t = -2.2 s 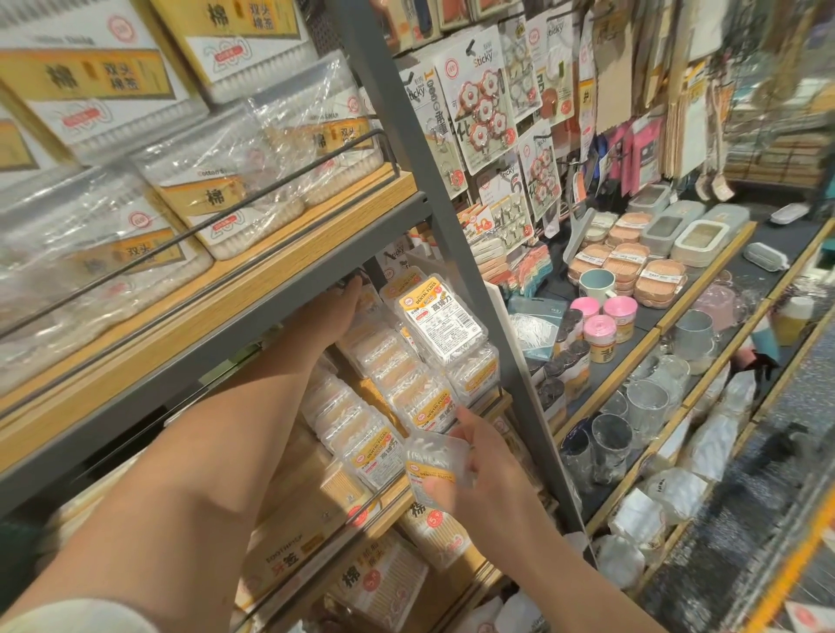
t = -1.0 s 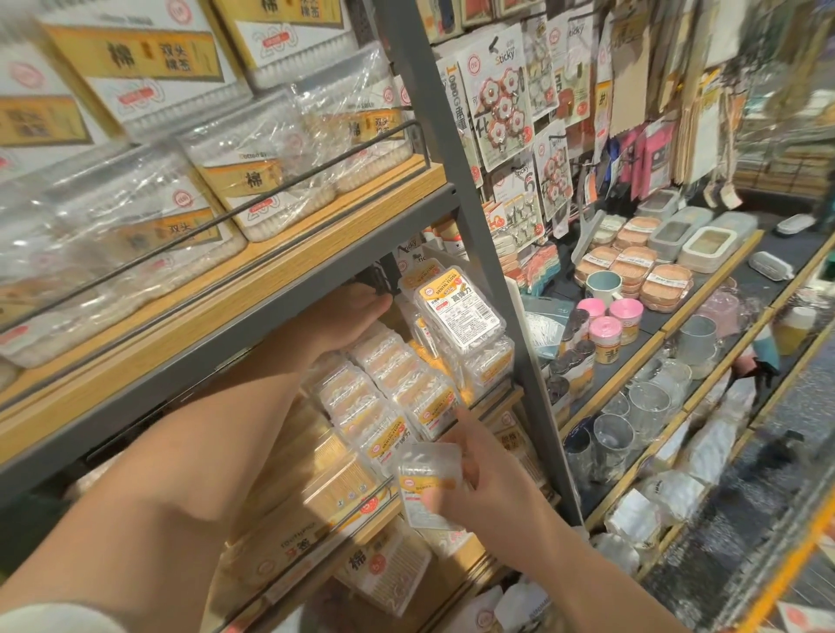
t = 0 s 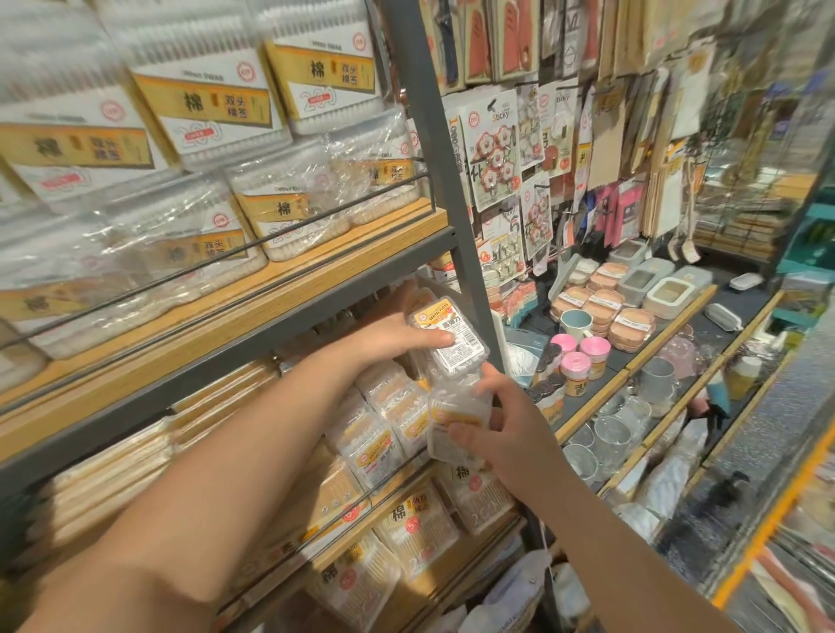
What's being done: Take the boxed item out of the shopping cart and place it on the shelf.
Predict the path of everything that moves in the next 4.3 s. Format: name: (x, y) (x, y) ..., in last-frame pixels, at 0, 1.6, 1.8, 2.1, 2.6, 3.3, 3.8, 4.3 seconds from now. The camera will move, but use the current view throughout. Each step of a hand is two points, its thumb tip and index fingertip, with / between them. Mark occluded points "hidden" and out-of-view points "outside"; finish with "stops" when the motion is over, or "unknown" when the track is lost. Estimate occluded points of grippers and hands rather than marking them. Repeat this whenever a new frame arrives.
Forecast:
clear floss pick box with yellow label: (459, 423) (481, 435) (487, 436) (492, 434) (487, 431) (479, 428) (465, 438) (440, 455)
clear floss pick box with white and yellow label: (447, 335) hidden (380, 305) (393, 315) (392, 310) (375, 319) hidden hidden
right hand: (436, 426)/(459, 393) (467, 435)/(479, 413) (473, 433)/(487, 412) (478, 429)/(490, 406) (473, 428)/(489, 410) (462, 431)/(478, 402) (450, 439)/(463, 413) (438, 459)/(445, 438)

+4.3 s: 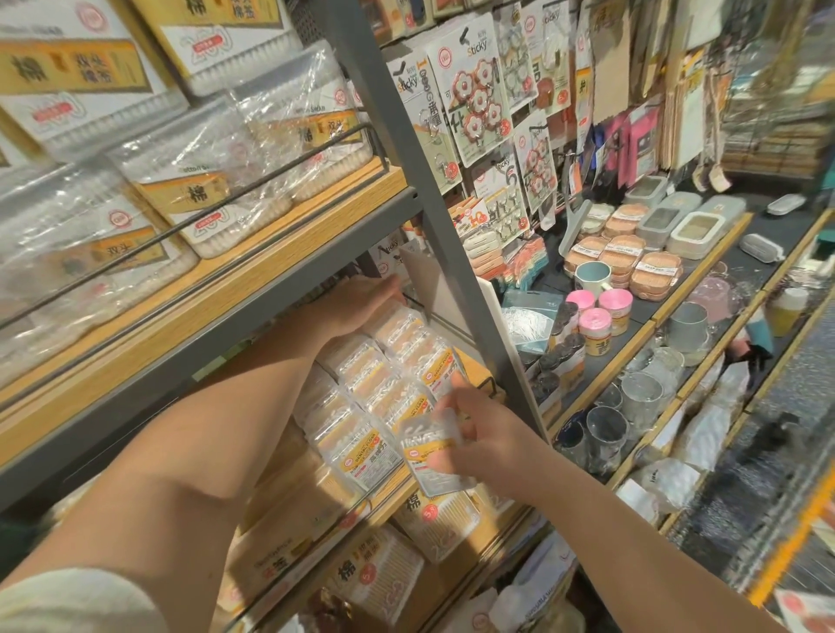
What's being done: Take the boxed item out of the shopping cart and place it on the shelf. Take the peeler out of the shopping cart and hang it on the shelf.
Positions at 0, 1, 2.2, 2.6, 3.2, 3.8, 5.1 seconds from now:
clear floss pick box with yellow label: (433, 453) (455, 358) (453, 380) (453, 380) (453, 380) (453, 380) hidden
left hand: (402, 268)/(407, 305) (405, 285)/(432, 295) (362, 278)/(378, 303) (362, 286)/(360, 281) (450, 313)/(430, 317) (386, 285)/(387, 283) outside
right hand: (431, 458)/(439, 432) (456, 371)/(450, 331) (462, 414)/(469, 342) (455, 412)/(465, 341) (466, 415)/(451, 369) (469, 416)/(467, 353) outside

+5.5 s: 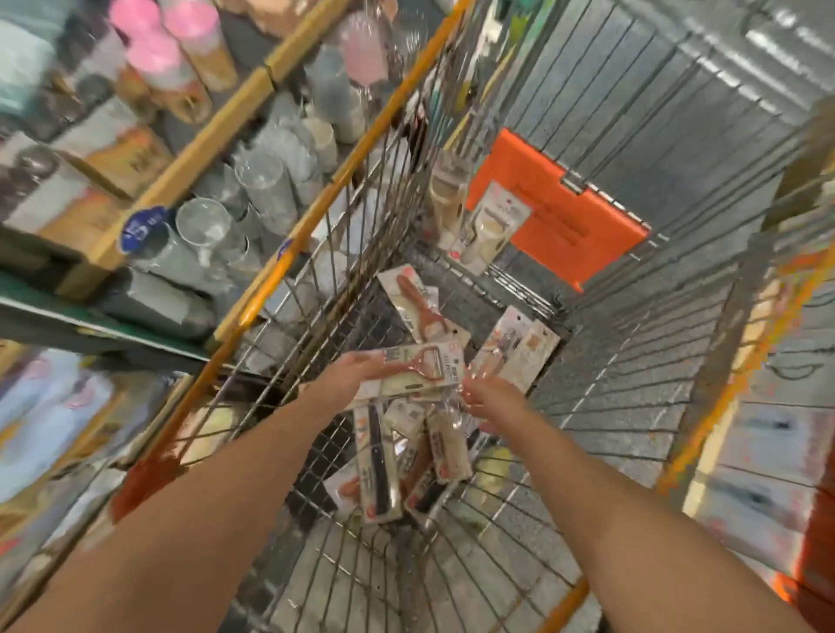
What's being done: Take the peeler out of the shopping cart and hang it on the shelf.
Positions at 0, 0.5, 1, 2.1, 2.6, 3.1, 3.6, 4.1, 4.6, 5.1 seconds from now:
carded brown peeler: (407, 371) (417, 367) (395, 383) (388, 314) (482, 206) (338, 7) hidden hidden hidden hidden
carded brown peeler: (420, 307) (420, 307) (430, 303) (476, 270) (558, 244) outside outside hidden hidden hidden
left hand: (386, 360)/(384, 363) (434, 349)/(396, 340) (416, 368)/(401, 369) (402, 287)/(391, 295) (506, 171)/(480, 175) outside unknown
right hand: (458, 376)/(460, 384) (452, 365)/(453, 371) (476, 323)/(471, 339) (490, 274)/(492, 270) (606, 220)/(581, 215) outside unknown

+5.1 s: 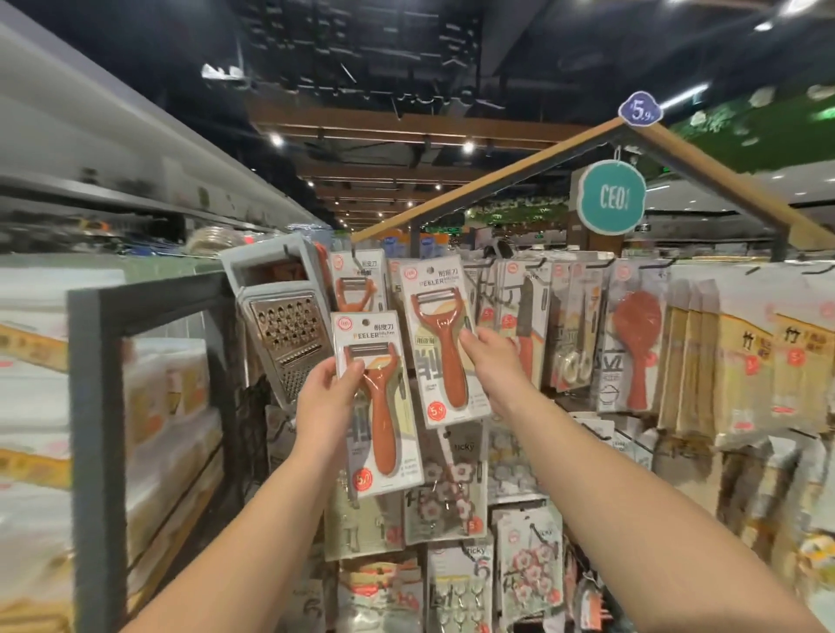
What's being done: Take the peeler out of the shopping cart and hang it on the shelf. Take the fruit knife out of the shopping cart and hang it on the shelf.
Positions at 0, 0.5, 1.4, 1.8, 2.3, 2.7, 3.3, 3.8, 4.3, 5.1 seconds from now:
carded brown peeler: (377, 402) (365, 395) (431, 330) (429, 328) (424, 277) stops
left hand: (357, 358)/(357, 355) (341, 350)/(343, 348) (368, 333)/(374, 337) (368, 357)/(382, 366) (536, 573)/(544, 587) outside outside outside outside unknown
right hand: (458, 326)/(457, 329) (455, 312)/(452, 331) (453, 326)/(451, 348) (450, 325)/(448, 348) (592, 614)/outside outside unknown

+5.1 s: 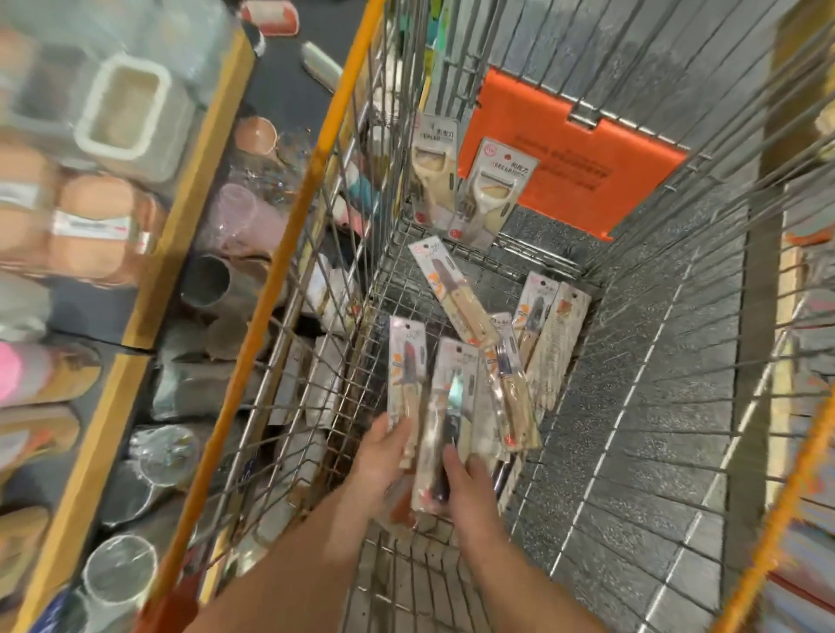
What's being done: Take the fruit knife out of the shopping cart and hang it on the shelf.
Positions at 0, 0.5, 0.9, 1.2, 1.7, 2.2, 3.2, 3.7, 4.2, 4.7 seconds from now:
carded fruit knife with dark handle: (446, 424) (411, 384) (421, 376) (456, 334) (484, 104) hidden hidden hidden hidden hidden
carded fruit knife with beige handle: (406, 389) (391, 368) (401, 356) (434, 313) (408, 42) hidden hidden hidden hidden hidden
carded fruit knife with beige handle: (511, 385) (509, 363) (525, 361) (548, 333) (676, 11) hidden hidden hidden hidden hidden
left hand: (417, 412)/(418, 415) (414, 403)/(400, 393) (421, 392)/(406, 384) (459, 360)/(452, 353) (474, 212)/(460, 158) unknown
right hand: (443, 447)/(435, 455) (504, 368)/(506, 389) (514, 387)/(532, 379) (529, 344)/(542, 346) (577, 139)/(576, 129) unknown

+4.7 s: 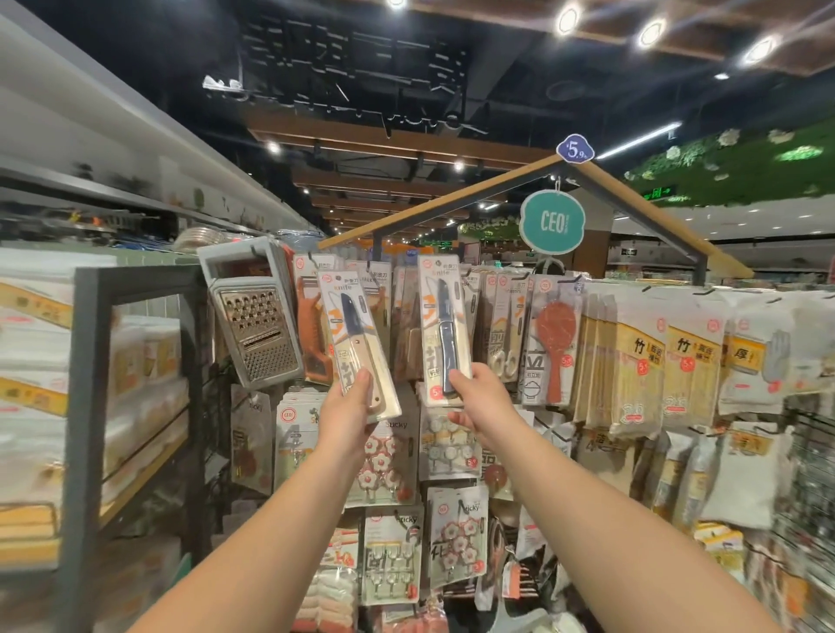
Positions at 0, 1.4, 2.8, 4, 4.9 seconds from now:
carded fruit knife with beige handle: (359, 345) (435, 331) (436, 319) (424, 332) hidden
left hand: (364, 369)/(364, 370) (393, 346)/(400, 357) (369, 356)/(375, 366) (390, 368)/(399, 381) outside
right hand: (453, 371)/(450, 373) (453, 382)/(440, 387) (464, 367)/(452, 373) (453, 373)/(449, 388) unknown

